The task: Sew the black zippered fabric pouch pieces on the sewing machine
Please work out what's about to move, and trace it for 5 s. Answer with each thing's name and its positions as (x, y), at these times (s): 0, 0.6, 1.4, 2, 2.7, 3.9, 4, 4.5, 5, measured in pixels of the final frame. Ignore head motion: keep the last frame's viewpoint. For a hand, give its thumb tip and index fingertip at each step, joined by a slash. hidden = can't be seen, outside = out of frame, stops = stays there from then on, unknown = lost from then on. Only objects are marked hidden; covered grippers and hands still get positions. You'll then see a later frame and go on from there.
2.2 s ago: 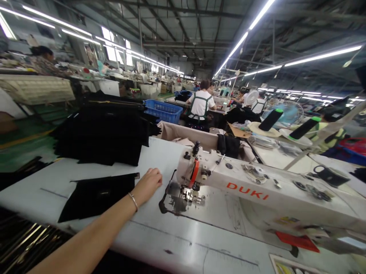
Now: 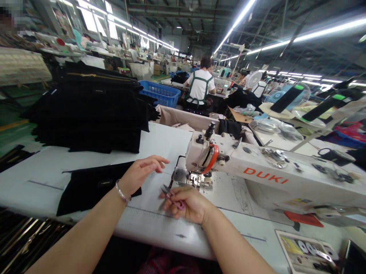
black zippered pouch piece: (96, 187) (83, 228) outside (133, 264) (166, 189) (168, 183) stops
pink thread snips: (174, 199) (237, 210) (237, 205) stops
left hand: (156, 164)/(158, 172) (105, 202)/(105, 194) (150, 241)/(154, 222) (160, 204)/(159, 206) (184, 176)/(186, 173) (184, 185)/(191, 181) stops
right hand: (172, 199)/(166, 198) (229, 213)/(231, 207) (176, 247)/(176, 254) (176, 252)/(155, 248) (191, 202)/(185, 197) (194, 204)/(185, 197) (193, 205)/(185, 197) (193, 205)/(185, 197) (211, 174)/(209, 177)

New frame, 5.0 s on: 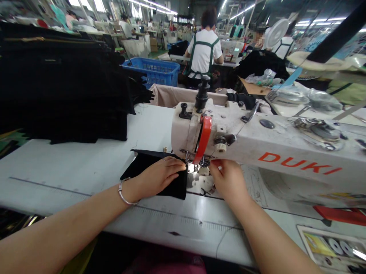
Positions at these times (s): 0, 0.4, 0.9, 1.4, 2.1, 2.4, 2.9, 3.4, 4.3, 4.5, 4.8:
black zippered pouch piece: (157, 174) (155, 174) (156, 173) (155, 174) (156, 172) (156, 172) (157, 173) (157, 167) (158, 159) (157, 152) (157, 146)
left hand: (178, 175)/(188, 170) (178, 176)/(187, 171) (178, 175)/(188, 170) (178, 176)/(187, 171) (180, 200)/(186, 189) (170, 189)/(181, 183) (179, 194)/(187, 191) (178, 189)/(186, 188) (178, 183)/(185, 182) (181, 175)/(186, 176) (183, 166)/(185, 168)
right hand: (212, 162)/(210, 165) (209, 165)/(210, 165) (211, 163)/(211, 165) (210, 167)/(210, 166) (196, 187)/(199, 187) (189, 202)/(189, 197) (187, 201)/(185, 203) (188, 200)/(183, 197) (190, 195)/(184, 185) (191, 193)/(185, 181) (191, 192)/(185, 179)

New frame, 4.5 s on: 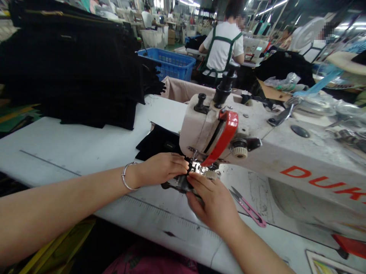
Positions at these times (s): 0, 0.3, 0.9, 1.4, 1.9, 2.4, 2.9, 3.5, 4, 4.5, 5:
black zippered pouch piece: (162, 146) (163, 140) (159, 141) (156, 148) (156, 187) (163, 194) (161, 199) (162, 197) (163, 198) (161, 197) (166, 184)
left hand: (184, 174)/(189, 175) (187, 164)/(188, 166) (186, 163)/(191, 165) (186, 167)/(190, 168) (184, 173)/(191, 173) (153, 231)/(170, 196) (148, 244)/(167, 235) (162, 248)/(174, 244) (161, 250)/(175, 243) (160, 246)/(171, 246) (166, 224)/(177, 225)
right hand: (192, 194)/(188, 180) (192, 193)/(187, 178) (191, 193)/(187, 178) (191, 193)/(187, 179) (191, 193)/(185, 181) (194, 230)/(178, 209) (172, 260)/(166, 252) (181, 262)/(174, 255) (179, 260)/(172, 261) (178, 258)/(171, 249) (182, 249)/(175, 240)

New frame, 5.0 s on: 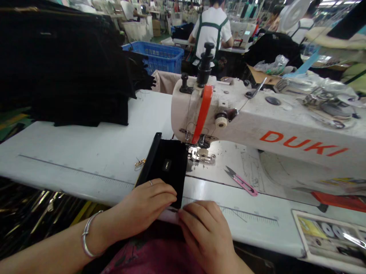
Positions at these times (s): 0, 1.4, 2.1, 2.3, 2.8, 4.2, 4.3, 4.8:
black zippered pouch piece: (165, 169) (164, 170) (166, 149) (167, 142) (168, 130) (152, 166) (153, 166) (157, 163)
left hand: (168, 202)/(178, 202) (168, 206)/(176, 209) (175, 176)/(182, 177) (178, 169)/(182, 170) (183, 153)/(185, 155) (182, 193)/(186, 168) (180, 194)/(186, 175) (182, 187)/(187, 175)
right hand: (185, 220)/(178, 214) (186, 218)/(177, 206) (189, 190)/(181, 179) (189, 180)/(183, 170) (192, 170)/(188, 159) (195, 172)/(186, 166) (195, 175)/(185, 170) (197, 174)/(186, 170)

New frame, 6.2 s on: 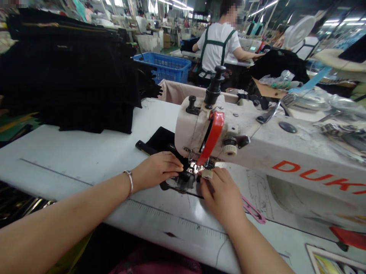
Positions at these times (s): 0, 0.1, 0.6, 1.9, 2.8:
left hand: (180, 174)/(184, 171) (179, 173)/(183, 172) (185, 174)/(188, 175) (187, 168)/(188, 170) (183, 165)/(187, 166)
right hand: (203, 181)/(200, 177) (203, 178)/(206, 186) (196, 182)/(190, 180) (198, 182)/(190, 173) (195, 182)/(189, 172)

